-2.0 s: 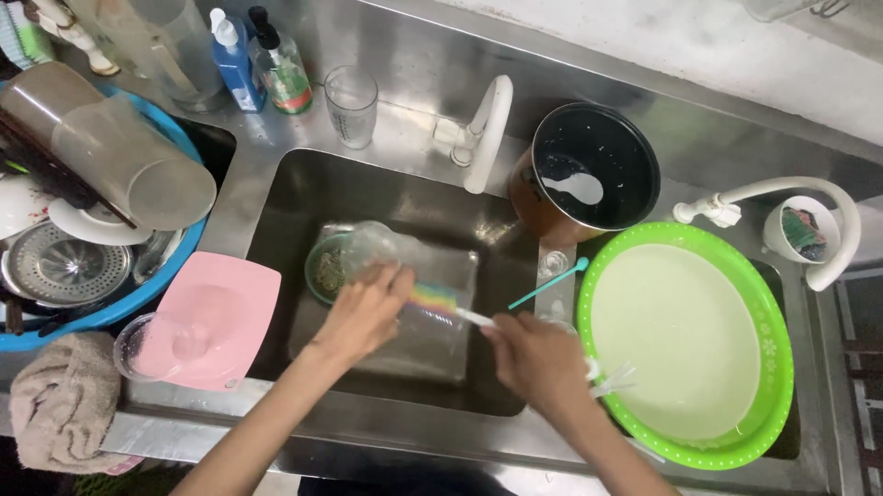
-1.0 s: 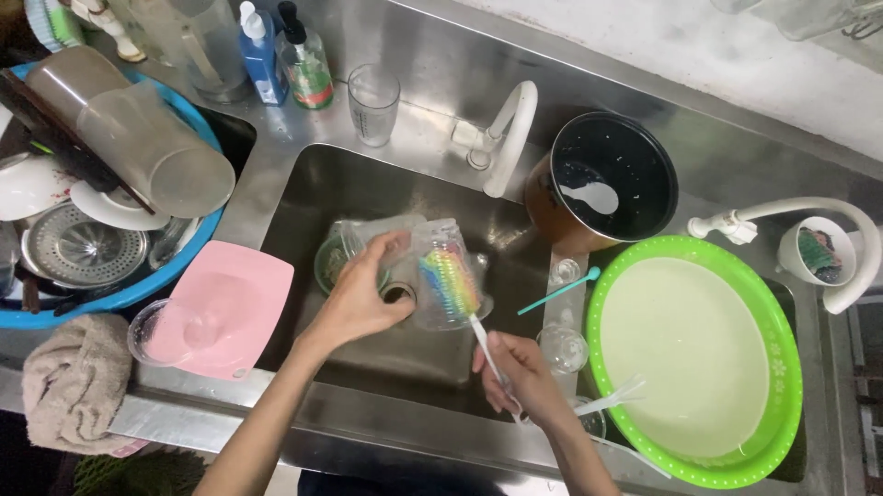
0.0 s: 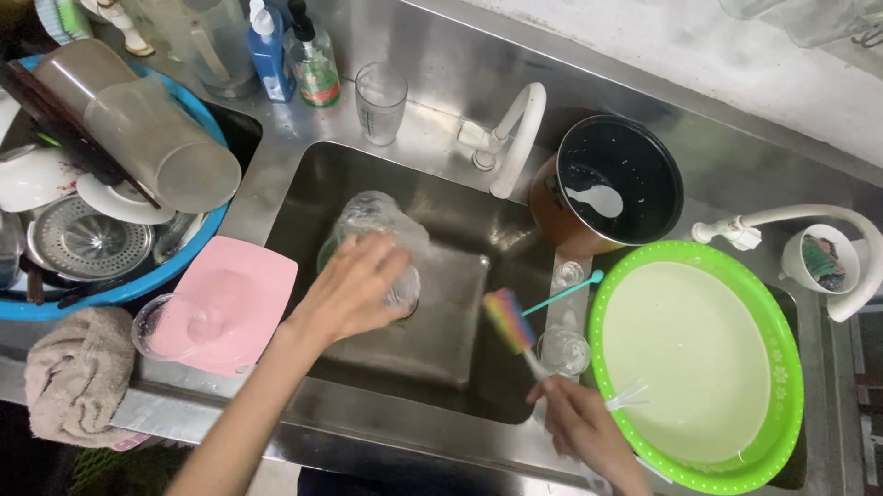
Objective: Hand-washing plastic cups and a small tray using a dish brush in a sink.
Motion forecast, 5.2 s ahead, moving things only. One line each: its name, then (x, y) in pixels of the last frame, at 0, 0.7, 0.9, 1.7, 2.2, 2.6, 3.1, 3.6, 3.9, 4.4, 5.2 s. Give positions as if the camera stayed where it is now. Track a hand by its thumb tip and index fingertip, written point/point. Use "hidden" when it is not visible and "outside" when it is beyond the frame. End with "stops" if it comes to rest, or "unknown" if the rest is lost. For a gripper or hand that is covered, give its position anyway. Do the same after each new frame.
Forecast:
rainbow sponge brush with white handle: (521, 344) (470, 278) (488, 265) (451, 322) (454, 343) (466, 338) (501, 275) (457, 292) (463, 289) (468, 284) (467, 302)
clear plastic cup: (392, 269) (464, 257) (476, 241) (452, 299) (430, 297) (436, 299) (425, 318) (407, 337) (419, 319) (423, 337) (422, 178)
clear plastic cup: (373, 227) (413, 286) (407, 298) (392, 362) (373, 356) (377, 366) (370, 390) (404, 341) (418, 323) (421, 341) (422, 180)
left hand: (399, 303)/(402, 266) (422, 332)/(450, 334) (414, 347)/(455, 337) (446, 301)/(433, 251) (422, 289)/(419, 271) (418, 293)/(419, 271) (395, 311)/(405, 300) (365, 287)/(360, 290) (408, 337)/(406, 290) (394, 341)/(401, 321) (422, 202)/(415, 181)
right hand: (542, 385)/(528, 403) (499, 338)/(490, 328) (496, 319)/(486, 303) (486, 378)/(478, 346) (504, 391)/(505, 400) (517, 383)/(520, 395) (452, 319)/(452, 319) (436, 343)/(437, 320) (440, 331)/(443, 320) (450, 328)/(453, 309) (453, 339)/(458, 314)

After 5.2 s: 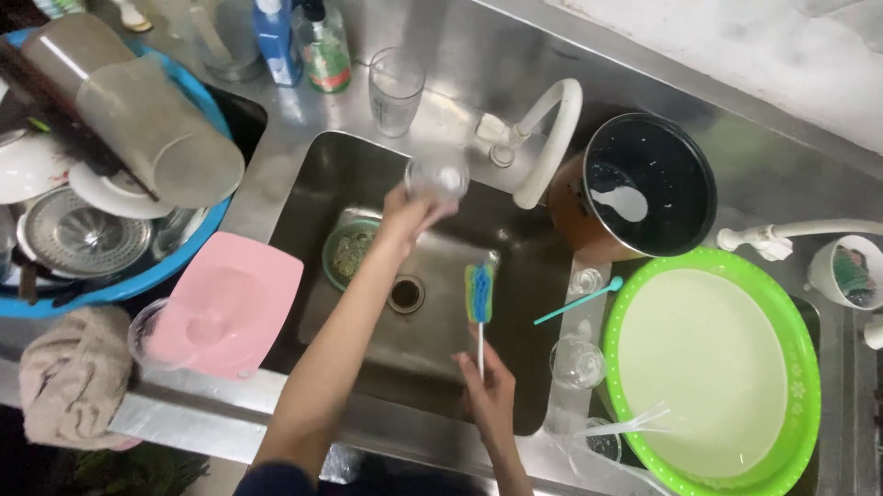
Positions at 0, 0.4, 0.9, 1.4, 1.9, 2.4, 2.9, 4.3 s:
rainbow sponge brush with white handle: (480, 316) (495, 335) (487, 342) (483, 345) (566, 410) (565, 432) outside (518, 384)
clear plastic cup: (436, 179) (444, 132) (450, 117) stops
clear plastic cup: (436, 182) (444, 134) (450, 119) stops
bunch of white straws: (625, 424) (625, 424) (625, 424) (625, 424) (625, 424) (625, 424) (628, 422) (479, 410)
small clear cup: (595, 448) (595, 448) (595, 448) (595, 448) (595, 448) (595, 448) (592, 447) (505, 363)
left hand: (436, 206)/(429, 182) (453, 134)/(429, 139) (458, 128)/(426, 128) (448, 212)/(446, 222) (501, 338)/(487, 367) (550, 394)/(548, 384) (610, 472)/(613, 420) (477, 388)/(503, 351)
right hand: (464, 356)/(470, 328) (478, 375)/(482, 352) (472, 379)/(476, 354) (475, 387)/(471, 367) (550, 453)/(538, 427) (560, 481)/(544, 450) outside (534, 439)/(535, 408)

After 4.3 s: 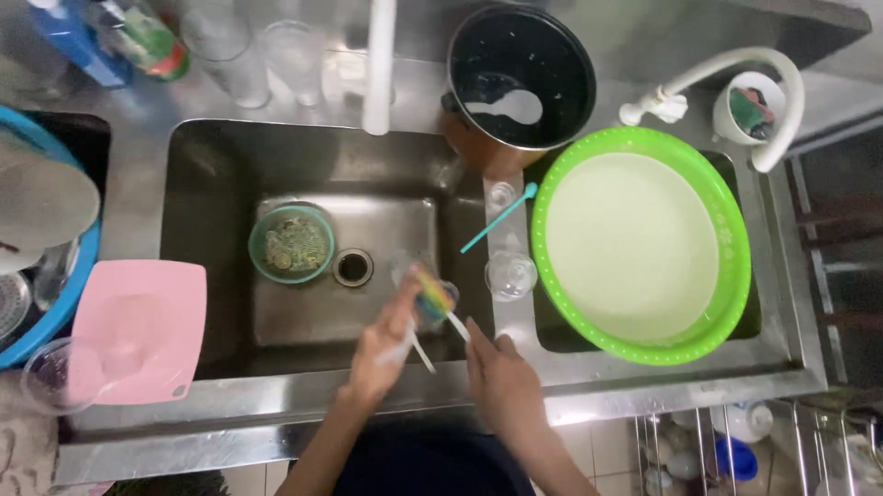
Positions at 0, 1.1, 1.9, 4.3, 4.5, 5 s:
rainbow sponge brush with white handle: (444, 309) (362, 281) (573, 329) (385, 275) (369, 261) (343, 245)
tall clear measuring cup: (228, 55) (228, 55) (228, 55) (301, 200) (337, 247) (272, 245)
bunch of white straws: (410, 344) (333, 324) (440, 312) (546, 300) stops
small clear cup: (425, 293) (330, 257) (464, 325) (549, 331) stops
left hand: (407, 325)/(414, 281) (330, 307)/(326, 258) (458, 322)/(472, 302) (331, 222)/(320, 199) (352, 265)/(372, 241) (302, 275)/(321, 229)
right hand: (470, 354)/(468, 326) (410, 304)/(395, 317) (591, 393)/(582, 364) (426, 337)/(408, 291) (416, 292)/(386, 270) (403, 289)/(399, 282)

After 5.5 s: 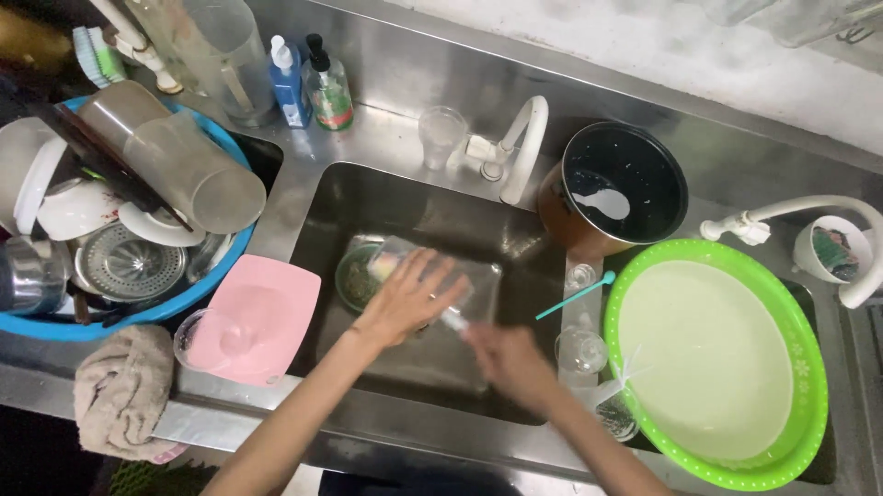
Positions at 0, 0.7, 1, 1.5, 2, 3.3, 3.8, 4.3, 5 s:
rainbow sponge brush with white handle: (430, 302) (436, 296) (430, 306) (459, 287) (431, 304) (469, 296) (481, 284) (458, 284) (448, 315)
tall clear measuring cup: (418, 280) (437, 292) (429, 271) (417, 276) (418, 264) (459, 281) (421, 259) (426, 271) (452, 294)
left hand: (408, 320)/(463, 281) (430, 304)/(398, 246) (426, 249)/(423, 245) (420, 245)/(411, 242) (408, 237)/(406, 229) (441, 226)/(439, 219) (389, 225)/(403, 226) (399, 221)/(405, 221) (425, 250)/(439, 249)
right hand: (476, 335)/(477, 340) (475, 349)/(463, 354) (471, 363)/(461, 374) (499, 340)/(501, 322) (481, 365)/(477, 338) (485, 340)/(485, 337) (515, 351)/(511, 339) (503, 346)/(503, 330) (483, 353)/(481, 362)

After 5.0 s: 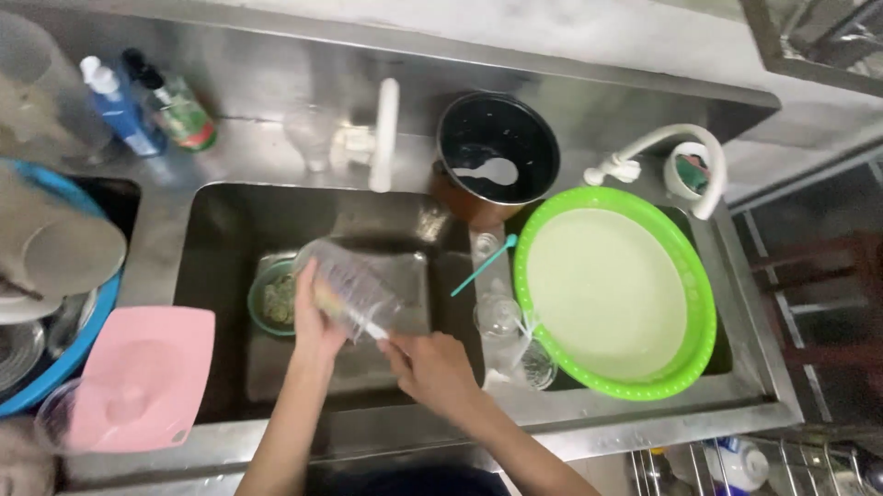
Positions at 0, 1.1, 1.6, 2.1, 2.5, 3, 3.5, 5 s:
rainbow sponge brush with white handle: (348, 311) (346, 278) (365, 312) (398, 289) (374, 318) (389, 294) (381, 317) (386, 347)
tall clear measuring cup: (346, 289) (330, 270) (321, 281) (373, 321) (345, 321) (325, 323) (318, 326) (327, 329)
left hand: (311, 252)/(333, 249) (280, 246)/(327, 237) (291, 256)/(314, 257) (357, 283)/(398, 283) (334, 278)/(369, 285) (304, 283)/(349, 283) (298, 287)/(336, 287) (314, 292)/(330, 300)
right hand: (389, 339)/(393, 348) (396, 333)/(385, 324) (415, 365)/(398, 369) (451, 336)/(440, 318) (440, 349)/(432, 340) (445, 342)/(433, 322) (437, 343)/(425, 328) (430, 366)/(415, 355)

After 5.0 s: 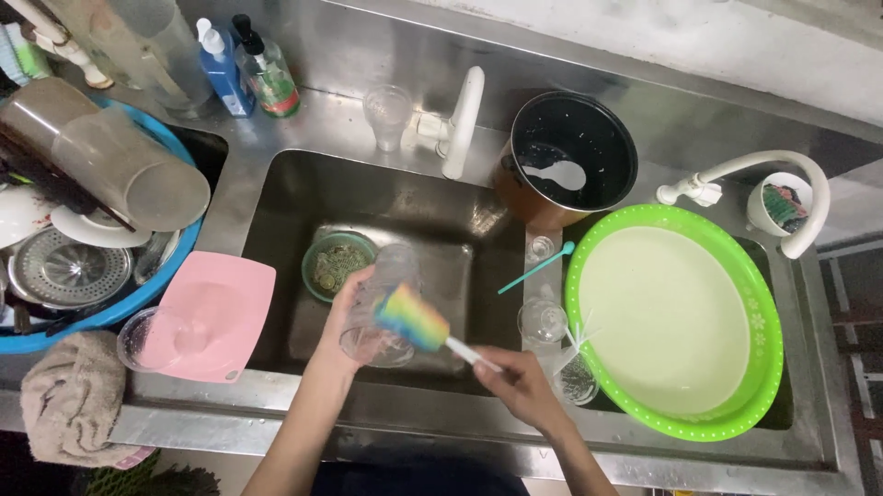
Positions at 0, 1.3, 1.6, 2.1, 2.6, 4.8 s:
rainbow sponge brush with white handle: (435, 333) (436, 335) (434, 340) (446, 282) (441, 305) (499, 329)
tall clear measuring cup: (382, 306) (384, 309) (386, 300) (383, 308) (374, 288) (334, 93)
left hand: (376, 268)/(388, 278) (372, 273)/(395, 282) (366, 271)/(388, 277) (363, 272)/(403, 275) (347, 260)/(373, 262) (300, 178)/(335, 184)
right hand: (476, 360)/(461, 347) (482, 354)/(468, 343) (481, 357)/(465, 343) (477, 343)/(459, 334) (477, 351)/(456, 345) (465, 352)/(462, 366)

